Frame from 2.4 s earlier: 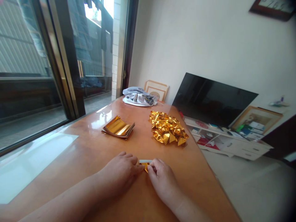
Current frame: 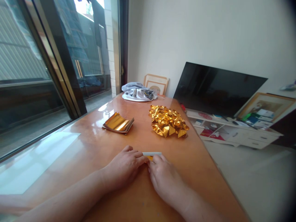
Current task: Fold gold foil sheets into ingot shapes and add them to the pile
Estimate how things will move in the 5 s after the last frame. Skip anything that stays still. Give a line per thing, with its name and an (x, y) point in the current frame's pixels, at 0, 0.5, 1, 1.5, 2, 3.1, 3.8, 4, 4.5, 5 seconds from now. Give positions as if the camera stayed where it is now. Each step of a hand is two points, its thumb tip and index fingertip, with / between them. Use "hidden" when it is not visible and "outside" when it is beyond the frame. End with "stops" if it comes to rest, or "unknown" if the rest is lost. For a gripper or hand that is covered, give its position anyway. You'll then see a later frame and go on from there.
folded gold foil sheet: (150, 157) (152, 160) (152, 160) (153, 160) (151, 160) (153, 161) (156, 161) (156, 160) (155, 159) (152, 159)
left hand: (142, 167)/(150, 165) (143, 168)/(147, 171) (144, 168)/(146, 170) (147, 163)/(145, 160) (141, 158)/(144, 149) (147, 162)/(149, 165) (152, 169)/(147, 163) (152, 167)/(148, 163) stops
right hand: (152, 166)/(148, 167) (157, 174)/(152, 176) (155, 177)/(150, 174) (154, 176)/(149, 172) (154, 177)/(150, 174) (161, 170)/(156, 170) (167, 167)/(164, 161) (169, 167)/(160, 157) (164, 164)/(158, 161) (157, 159)/(157, 159)

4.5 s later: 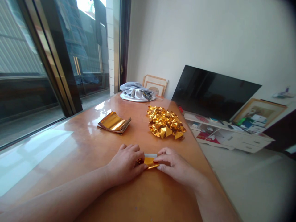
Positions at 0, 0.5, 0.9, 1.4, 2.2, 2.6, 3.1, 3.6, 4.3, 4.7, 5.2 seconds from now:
right hand: (159, 166)/(154, 163) (153, 161)/(153, 161) (150, 159)/(153, 160) (149, 159)/(155, 158) (153, 158)/(156, 161) (151, 158)/(156, 161) (151, 158)/(155, 159) (158, 153)/(157, 156) (156, 157)/(158, 159) (160, 156)/(158, 156) (157, 159)/(156, 157)

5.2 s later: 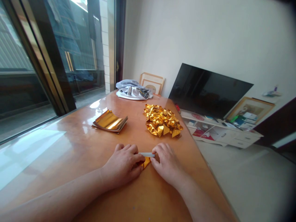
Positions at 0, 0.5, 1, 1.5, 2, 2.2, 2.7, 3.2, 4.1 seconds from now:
folded gold foil sheet: (146, 160) (145, 161) (145, 161) (144, 162) (143, 160) (143, 161) (143, 162) (143, 162) (142, 166)
left hand: (142, 166)/(144, 163) (143, 167)/(143, 164) (141, 166)/(144, 164) (141, 160)/(144, 163) (138, 159)/(141, 153) (138, 159)/(138, 155) (137, 159)/(137, 159) (138, 157)/(137, 159) (136, 161)/(134, 162)
right hand: (154, 158)/(154, 156) (150, 163)/(152, 162) (148, 167)/(150, 167) (150, 161)/(152, 162) (149, 159)/(148, 151) (149, 159)/(147, 152) (150, 160)/(150, 159) (150, 157)/(150, 158) (148, 159)/(146, 158)

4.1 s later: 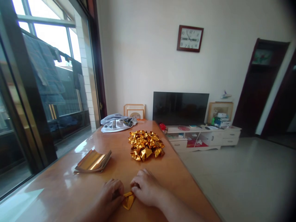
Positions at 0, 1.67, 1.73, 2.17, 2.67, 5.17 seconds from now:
folded gold foil sheet: (128, 200) outside outside hidden hidden hidden
right hand: (134, 189)/(132, 189) outside outside unknown

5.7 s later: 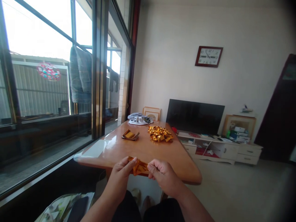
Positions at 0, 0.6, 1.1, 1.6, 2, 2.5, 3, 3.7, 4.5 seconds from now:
folded gold foil sheet: (141, 168) (141, 168) (144, 167) (138, 163) (145, 172) (148, 175) (149, 177) (147, 171) (145, 167)
left hand: (138, 160)/(141, 164) (137, 159)/(139, 166) (136, 159)/(141, 163) (133, 156)/(136, 160) (144, 164)/(145, 169) (141, 162)/(144, 168) (145, 165)/(145, 170) (147, 165)/(146, 166) (147, 163)/(144, 166)
right hand: (149, 165)/(149, 175) (152, 165)/(154, 177) (155, 165)/(156, 177) (159, 161)/(158, 169) (148, 165)/(146, 168) (150, 168)/(150, 174) (151, 168)/(151, 175) (151, 167)/(151, 172) (150, 167)/(149, 173)

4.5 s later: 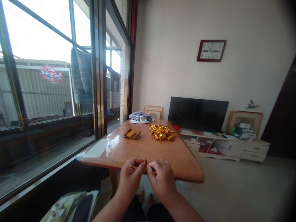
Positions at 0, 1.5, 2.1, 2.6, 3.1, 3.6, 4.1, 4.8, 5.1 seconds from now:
folded gold foil sheet: (146, 166) (148, 178) (147, 179) (148, 179) (148, 179) (146, 174) (147, 173) (148, 175) (149, 182)
left hand: (147, 162)/(145, 165) (145, 167)/(146, 169) (146, 165)/(145, 171) (145, 167)/(145, 170) (147, 165)/(147, 173) (144, 162)/(143, 168) (144, 162)/(142, 161) (148, 169)/(146, 174) (152, 174)/(149, 179)
right hand: (150, 166)/(150, 172) (149, 169)/(150, 175) (149, 169)/(151, 176) (149, 170)/(151, 176) (149, 170)/(151, 176) (150, 168)/(151, 175) (153, 169)/(154, 175) (155, 167)/(157, 173) (154, 171)/(155, 177)

